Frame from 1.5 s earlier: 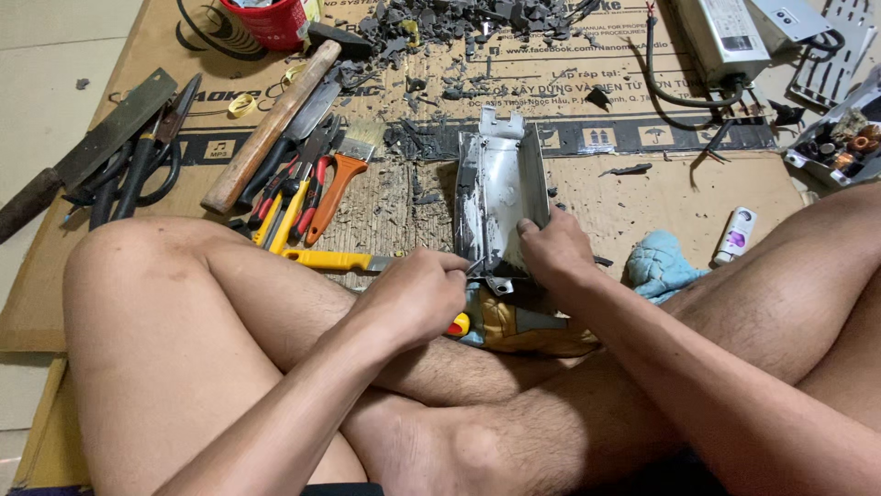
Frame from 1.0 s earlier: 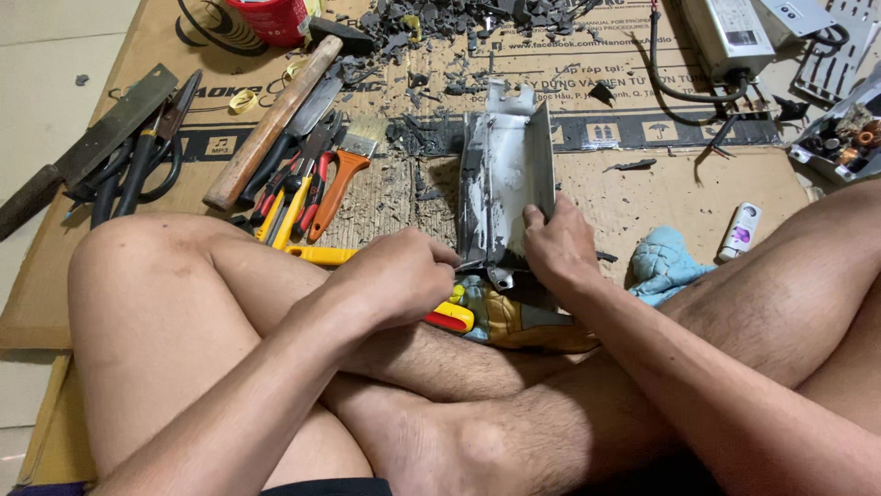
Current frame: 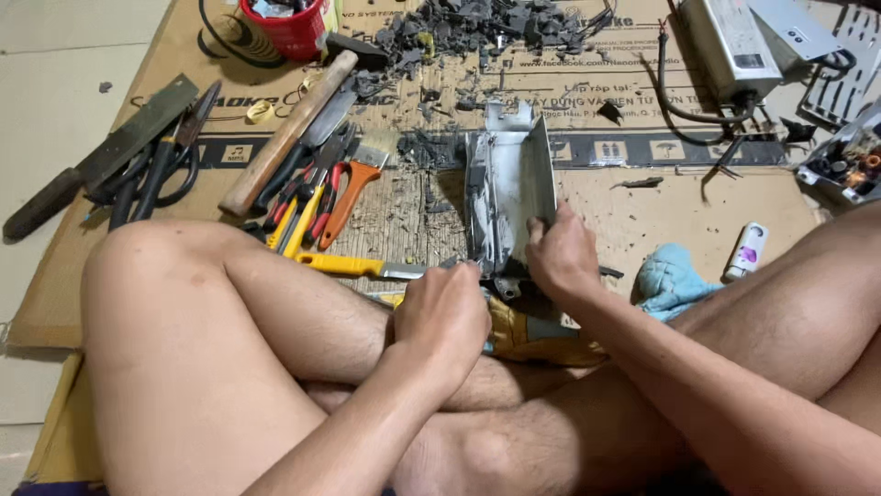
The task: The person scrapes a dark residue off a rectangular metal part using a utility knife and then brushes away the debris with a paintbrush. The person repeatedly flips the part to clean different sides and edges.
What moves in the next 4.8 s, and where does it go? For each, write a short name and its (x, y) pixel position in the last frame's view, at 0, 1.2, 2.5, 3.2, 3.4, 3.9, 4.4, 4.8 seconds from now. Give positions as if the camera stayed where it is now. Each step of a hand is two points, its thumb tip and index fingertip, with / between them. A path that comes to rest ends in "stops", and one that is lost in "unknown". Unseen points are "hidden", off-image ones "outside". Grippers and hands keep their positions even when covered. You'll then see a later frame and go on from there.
left hand: (466, 308)/(472, 295) (469, 314)/(473, 301) (459, 293)/(465, 266) (459, 304)/(464, 273) (456, 302)/(465, 267) (456, 308)/(467, 284) (483, 328)/(483, 328) (471, 320)/(467, 321)

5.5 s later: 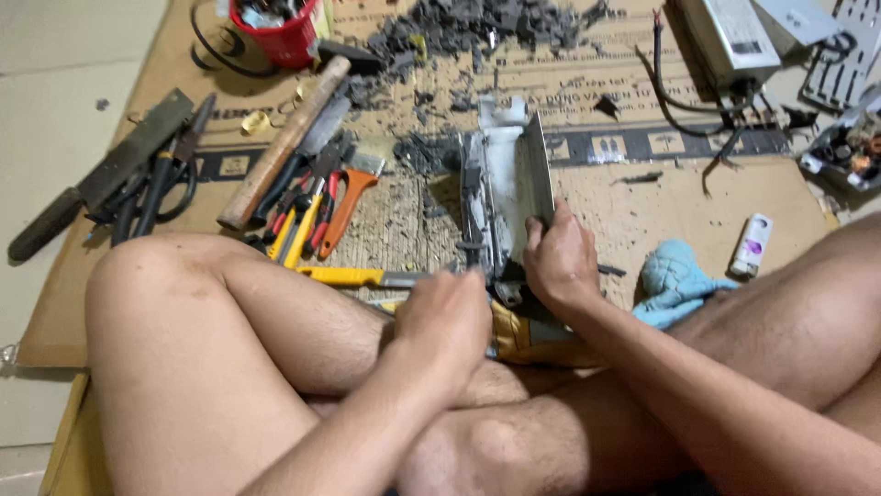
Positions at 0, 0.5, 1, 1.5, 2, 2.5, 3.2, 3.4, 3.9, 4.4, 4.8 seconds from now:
left hand: (472, 325)/(474, 319) (463, 307)/(462, 291) (470, 301)/(471, 272) (469, 300)/(466, 279) (468, 301)/(467, 273) (465, 310)/(465, 280) (476, 307)/(471, 275) (471, 302)/(467, 270) (468, 304)/(467, 271) (467, 299)/(466, 270) (466, 309)/(470, 288)

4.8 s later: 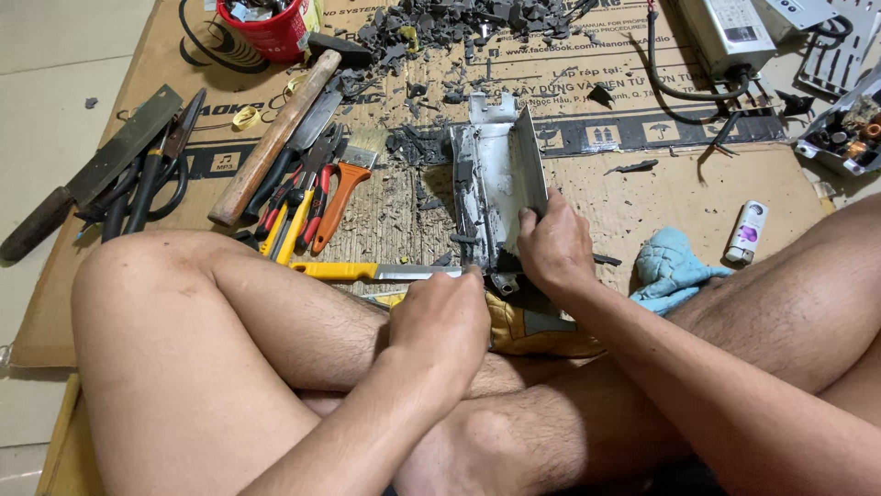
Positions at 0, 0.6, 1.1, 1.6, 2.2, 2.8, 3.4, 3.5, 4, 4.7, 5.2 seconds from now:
thin metal scraping blade: (472, 262) (475, 258) (477, 251) (479, 250) (474, 246) (475, 238) (472, 241) (470, 238) (472, 238) (479, 214) (476, 264)
left hand: (459, 302)/(463, 281) (462, 302)/(467, 275) (467, 305)/(471, 269) (473, 304)/(474, 266) (476, 294)/(468, 261) (476, 287)/(472, 250) (477, 302)/(465, 254) (471, 288)/(465, 245) (466, 288)/(467, 251) (471, 260)/(469, 240) (463, 269)/(472, 269)

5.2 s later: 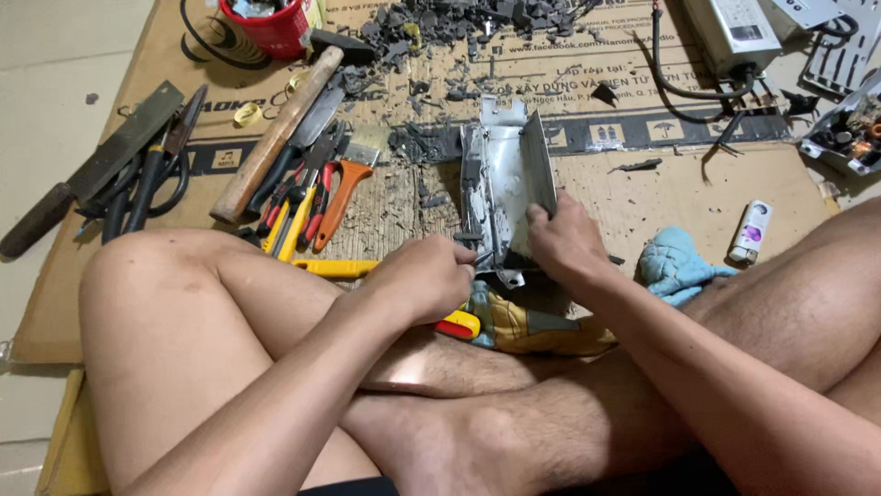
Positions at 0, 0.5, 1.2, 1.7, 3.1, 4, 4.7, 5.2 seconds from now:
rectangular metal housing: (508, 189) (547, 169) (555, 190) (503, 228) (507, 205) stops
thin metal scraping blade: (480, 259) (446, 225) (438, 217) hidden (515, 217) (526, 200) (519, 173) (518, 163)
left hand: (467, 264)/(476, 265) (457, 237)/(457, 238) (440, 235)/(435, 232) (463, 251)/(462, 244) (514, 228)/(513, 218) (526, 234)/(518, 219) (512, 197)/(515, 183) (514, 184)/(519, 171)
right hand: (531, 213)/(549, 199) (537, 190)/(527, 238) (578, 127)/(575, 136) (526, 238)/(543, 243) (512, 238)/(527, 248) (517, 235)/(525, 248) (525, 226)/(527, 243) (526, 229)/(531, 242)

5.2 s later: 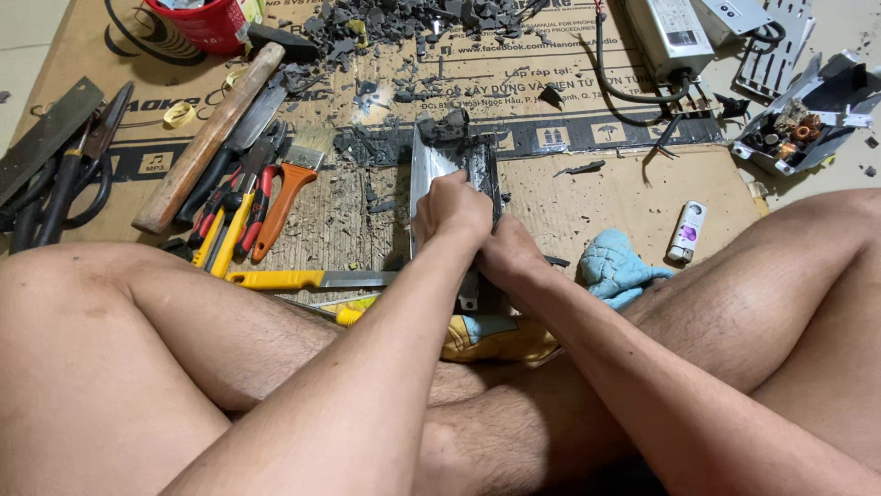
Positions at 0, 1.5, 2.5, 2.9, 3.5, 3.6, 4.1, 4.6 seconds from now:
rectangular metal housing: (456, 204) (444, 210) (443, 211) (444, 215) (445, 223) (441, 214) (445, 217) (439, 211)
thin metal scraping blade: (465, 168) (458, 186) (450, 185) (441, 166) (446, 171) (458, 191) (456, 177) (460, 190)
left hand: (462, 189)/(467, 176) (453, 221)/(456, 202) (452, 214)/(458, 198) (440, 183)/(451, 179) (442, 202)/(450, 186) (468, 220)/(473, 201) (449, 199)/(454, 193) (462, 212)/(469, 199)
right hand: (475, 235)/(483, 247) (457, 228)/(476, 238) (452, 233)/(464, 249) (458, 230)/(475, 245) (455, 233)/(470, 245) (454, 232)/(469, 245) (451, 237)/(465, 250) (458, 226)/(475, 245)

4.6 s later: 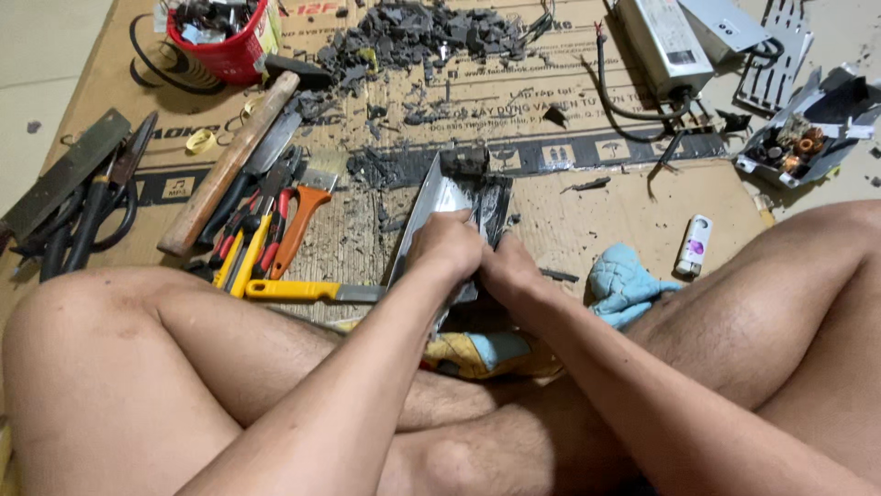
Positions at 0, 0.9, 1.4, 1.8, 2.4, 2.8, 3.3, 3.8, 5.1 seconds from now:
rectangular metal housing: (452, 231) (461, 231) (467, 235) (456, 227) (457, 226) (458, 227) (464, 229) (427, 228) (416, 234)
thin metal scraping blade: (472, 211) (473, 199) (476, 238) (470, 240) (471, 241) (469, 240) (446, 225) (482, 218) (476, 239)
left hand: (475, 233)/(480, 220) (469, 209)/(481, 215) (463, 265)/(482, 260) (461, 258)/(473, 251) (463, 256)/(471, 245) (459, 257)/(465, 249) (453, 266)/(446, 244) (482, 231)/(483, 234) (477, 283)/(479, 295)
right hand: (470, 247)/(487, 265) (466, 245)/(472, 261) (481, 258)/(502, 268) (491, 210)/(507, 211) (495, 212)/(508, 208) (500, 216)/(513, 211) (541, 192)/(556, 172) (500, 224)/(516, 233) (503, 213)/(505, 216)

